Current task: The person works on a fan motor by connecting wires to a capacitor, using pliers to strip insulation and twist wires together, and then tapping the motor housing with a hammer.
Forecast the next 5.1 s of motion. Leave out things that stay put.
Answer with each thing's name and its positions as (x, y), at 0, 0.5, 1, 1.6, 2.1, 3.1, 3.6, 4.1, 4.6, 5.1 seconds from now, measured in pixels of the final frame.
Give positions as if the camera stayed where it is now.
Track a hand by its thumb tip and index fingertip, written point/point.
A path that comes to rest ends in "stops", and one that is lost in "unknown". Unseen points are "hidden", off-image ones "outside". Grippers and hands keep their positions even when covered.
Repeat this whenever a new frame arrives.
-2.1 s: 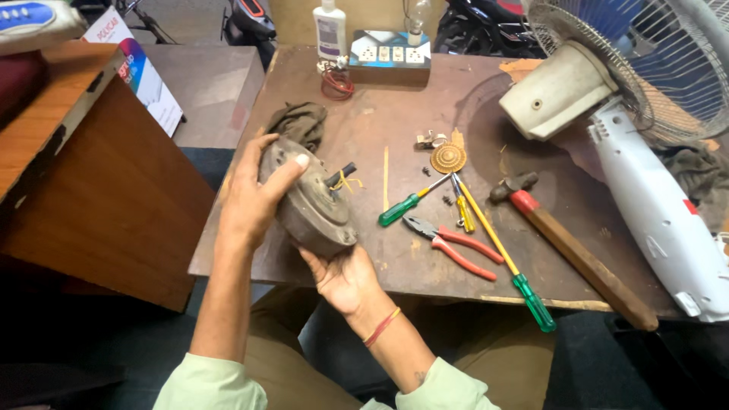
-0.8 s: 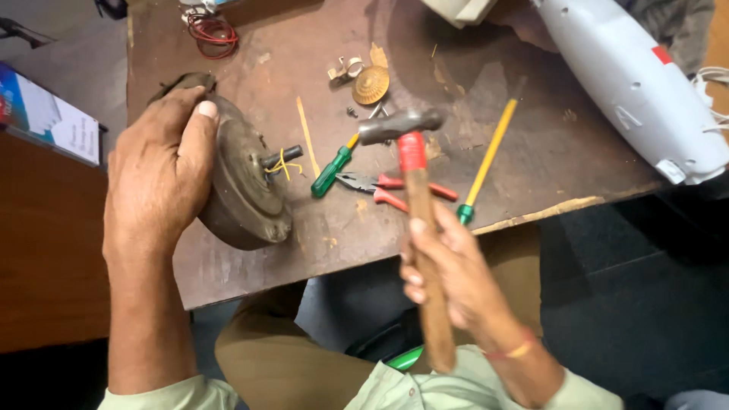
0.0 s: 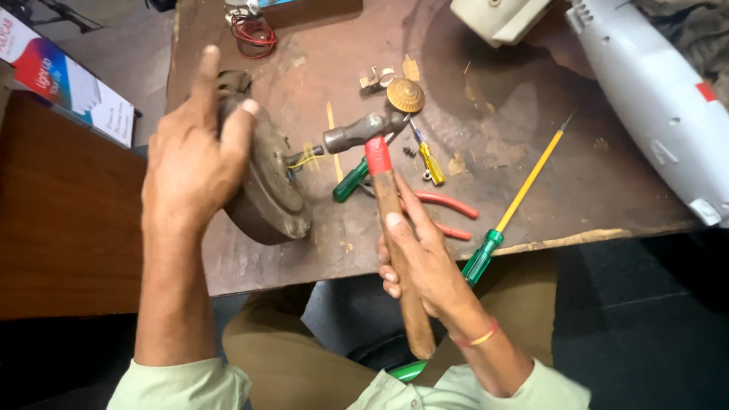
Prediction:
round metal fan motor cover with shaft and yellow wires: (277, 169) (272, 167) (269, 168) (267, 168) (252, 180) (246, 171) (257, 157) (239, 174) (221, 183) (215, 204)
round metal fan motor housing: (251, 194) (248, 193) (247, 197) (247, 195) (239, 203) (236, 186) (237, 170) (227, 191) (196, 181) (193, 209)
wooden-handled hammer with red band: (394, 228) (388, 234) (395, 236) (395, 229) (403, 228) (379, 215) (448, 92) (446, 102) stops
long yellow screwdriver with green handle: (519, 199) (519, 199) (519, 199) (519, 199) (519, 199) (519, 199) (519, 199) (519, 199) (511, 194) (457, 154)
left hand: (246, 103)/(212, 55) (247, 90)/(229, 77) (241, 82)/(221, 74) (234, 78)/(227, 83) (220, 82)/(220, 111) (193, 59)/(202, 100) (182, 92)/(204, 102) (191, 124)/(185, 101) (250, 194)/(143, 108) (256, 236)/(157, 152)
right hand: (394, 215)/(394, 177) (386, 228)/(391, 185) (389, 222)/(394, 178) (396, 215)/(400, 169) (409, 209)/(413, 171) (388, 200)/(401, 139) (458, 102)/(456, 61) (503, 137)/(496, 117) (512, 240)/(485, 227) unknown

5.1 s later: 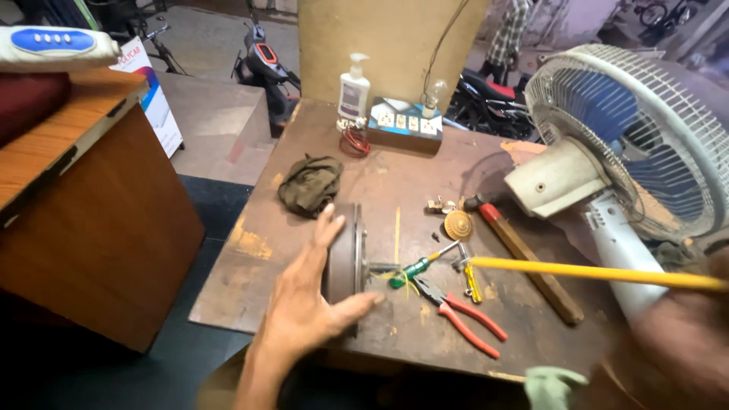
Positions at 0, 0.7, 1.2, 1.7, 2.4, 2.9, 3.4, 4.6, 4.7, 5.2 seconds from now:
round metal fan motor cover with shaft and yellow wires: (359, 266) (367, 281) (375, 285) (340, 278) (329, 274) (326, 290) (328, 290) (312, 272) stops
round metal fan motor housing: (341, 264) (349, 281) (356, 286) (309, 282) (288, 258) (306, 327) (319, 338) (319, 325) (321, 326) (313, 329)
long yellow screwdriver with green handle: (530, 296) (482, 178) (310, 196) (311, 162) (270, 180) (222, 176) hidden (468, 399) (462, 393) (459, 379)
left hand: (375, 302)/(338, 216) (379, 334)/(334, 245) (378, 336)/(336, 249) (345, 326)/(294, 241) (305, 272)/(281, 212) (282, 227)/(287, 225) (280, 240)/(282, 230) (278, 237)/(274, 226) stops

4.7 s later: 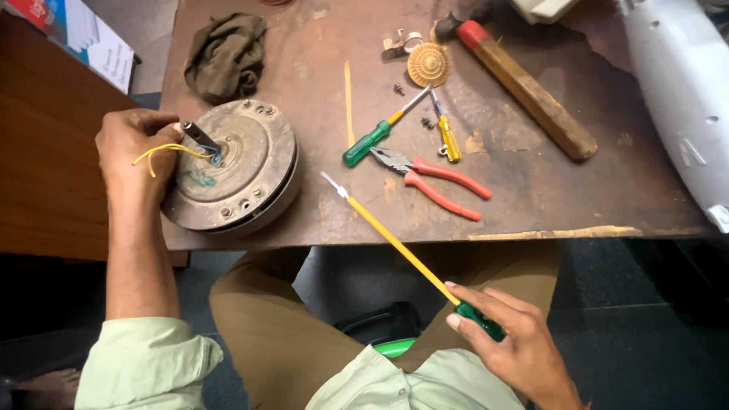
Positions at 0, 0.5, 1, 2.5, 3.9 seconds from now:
round metal fan motor cover with shaft and yellow wires: (229, 163) (233, 159) (245, 159) (245, 159) (231, 156)
long yellow screwdriver with green handle: (410, 257) (393, 247) (419, 208) (438, 161) (438, 124)
short screwdriver with green handle: (384, 128) (384, 128) (384, 128) (36, 256) (47, 149)
left hand: (177, 128)/(168, 115) (180, 127)/(171, 114) (146, 109)/(147, 103) outside (31, 136)/(62, 136)
right hand: (453, 323)/(453, 283) (449, 300)/(440, 257) (477, 246)/(468, 219) (486, 180)/(480, 167) (555, 71)/(513, 102)

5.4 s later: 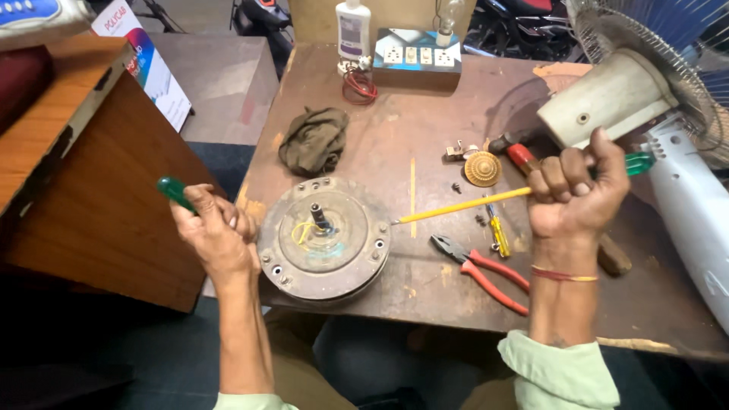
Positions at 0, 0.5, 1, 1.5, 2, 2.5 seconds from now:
round metal fan motor cover with shaft and yellow wires: (325, 237) (339, 235) (345, 242) (345, 242) (335, 237) (309, 189)
long yellow screwdriver with green handle: (518, 194) (522, 188) (479, 184) (490, 193) (476, 150) (480, 167)
short screwdriver with green handle: (196, 205) (206, 187) (373, 139) (457, 191) (435, 200) (451, 184)
left hand: (193, 190)/(208, 192) (203, 173)/(219, 173) (367, 154)/(375, 131) (380, 205)/(386, 147) (330, 225)/(329, 199) (259, 177)/(261, 161)
right hand: (605, 134)/(596, 170) (629, 109)/(618, 152) (452, 189)/(448, 172) (468, 192)/(467, 175) (453, 214)/(424, 197) (426, 239)/(422, 222)

